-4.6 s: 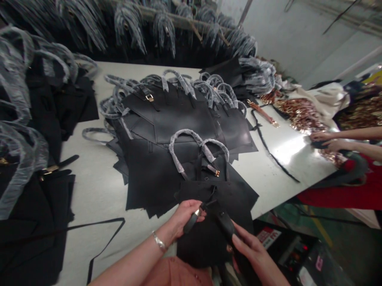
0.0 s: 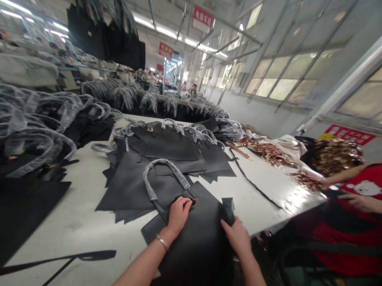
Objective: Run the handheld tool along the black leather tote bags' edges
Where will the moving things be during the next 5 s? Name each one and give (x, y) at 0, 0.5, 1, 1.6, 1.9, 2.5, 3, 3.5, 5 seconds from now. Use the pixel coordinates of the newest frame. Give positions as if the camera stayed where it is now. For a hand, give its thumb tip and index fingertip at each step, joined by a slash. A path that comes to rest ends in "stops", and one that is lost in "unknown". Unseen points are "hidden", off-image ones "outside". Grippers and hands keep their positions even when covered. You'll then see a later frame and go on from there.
black handheld tool with hose: (229, 213) (226, 220) (198, 211) (226, 252) (211, 250) (194, 248) (204, 222) (201, 210) (191, 220)
black leather tote bag panel: (194, 238) (190, 242) (186, 246) (188, 248) (187, 258) (180, 270) (187, 251) (187, 244) (183, 254)
left hand: (191, 202)/(192, 205) (187, 200)/(189, 201) (187, 202)/(192, 201) (189, 214)/(190, 214) (180, 226)/(172, 209) (183, 234)/(178, 220) (178, 230)/(178, 212) (183, 247)/(185, 227) (156, 271)/(178, 258)
right hand: (224, 219)/(230, 220) (220, 225)/(228, 215) (195, 229)/(202, 207) (217, 269)/(231, 241) (205, 273)/(213, 237) (188, 267)/(193, 238) (196, 221)/(199, 218) (192, 208)/(197, 211) (182, 221)/(186, 214)

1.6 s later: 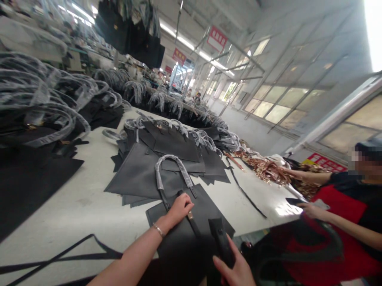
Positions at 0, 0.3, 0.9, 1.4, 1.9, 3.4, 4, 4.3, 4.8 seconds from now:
black handheld tool with hose: (221, 241) (209, 237) (197, 232) (206, 213) (203, 203) (195, 209) (185, 212) (183, 212) (160, 209)
black leather tote bag panel: (188, 234) (186, 243) (182, 251) (188, 236) (187, 231) (185, 238) (184, 245) (182, 244) (179, 242)
left hand: (191, 205)/(192, 206) (182, 215)/(176, 199) (186, 221)/(181, 209) (181, 218)/(181, 203) (183, 233)/(186, 217) (160, 249)/(180, 241) (160, 251)/(178, 242) (161, 253)/(177, 244) (162, 256)/(177, 244)
right hand: (214, 252)/(225, 233) (205, 253)/(211, 228) (193, 245)/(194, 225) (199, 211)/(200, 210) (196, 200)/(198, 204) (188, 208)/(190, 205) (179, 215)/(180, 214) (176, 214)/(177, 214) (152, 213)/(154, 213)

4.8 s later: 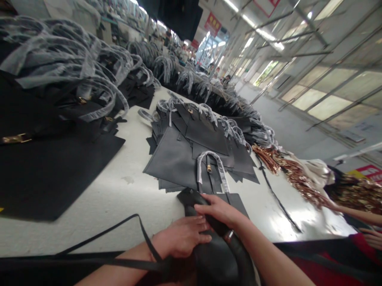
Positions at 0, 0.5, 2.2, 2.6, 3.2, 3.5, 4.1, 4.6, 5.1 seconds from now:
black handheld tool with hose: (202, 206) (300, 257) (267, 231) (291, 261) (255, 236) (254, 232) (247, 213) (233, 220) (225, 215)
black leather tote bag panel: (218, 242) (218, 229) hidden (202, 230) (210, 243) (210, 241) (207, 243) stops
left hand: (201, 251)/(216, 243) (190, 224)/(203, 220) unknown
right hand: (196, 209)/(195, 208) (287, 248)/(289, 252) (267, 230)/(263, 217) (290, 258)/(283, 243) (254, 236)/(245, 223) (250, 232)/(241, 222) (246, 212)/(241, 204) (229, 218)/(221, 210) (224, 217)/(216, 208)

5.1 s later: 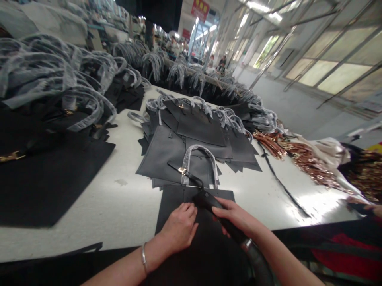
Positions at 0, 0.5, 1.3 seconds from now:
black handheld tool with hose: (215, 207) (201, 214) (215, 206)
left hand: (196, 224)/(199, 212) (195, 243)/(192, 242) (187, 208)/(188, 197)
right hand: (212, 210)/(208, 201) (197, 221)/(190, 207) (211, 206)/(209, 199)

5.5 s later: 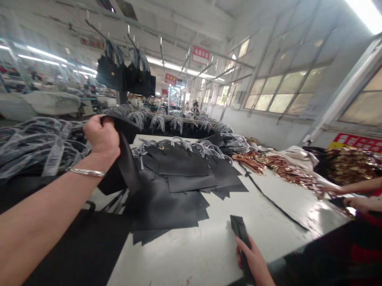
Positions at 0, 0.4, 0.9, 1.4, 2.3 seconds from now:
black handheld tool with hose: (241, 237) (242, 236) (250, 243) (229, 242) (195, 219)
black leather tote bag panel: (122, 155) (179, 157) (176, 268) (174, 285) (177, 272)
left hand: (107, 118)/(108, 118) (150, 126)/(152, 126) (138, 261)/(132, 248) (198, 274)/(198, 245) (184, 215)/(187, 213)
right hand: (236, 236)/(238, 234) (237, 235)/(238, 234) (245, 243)/(246, 232) (227, 249)/(226, 231) (191, 223)/(191, 212)

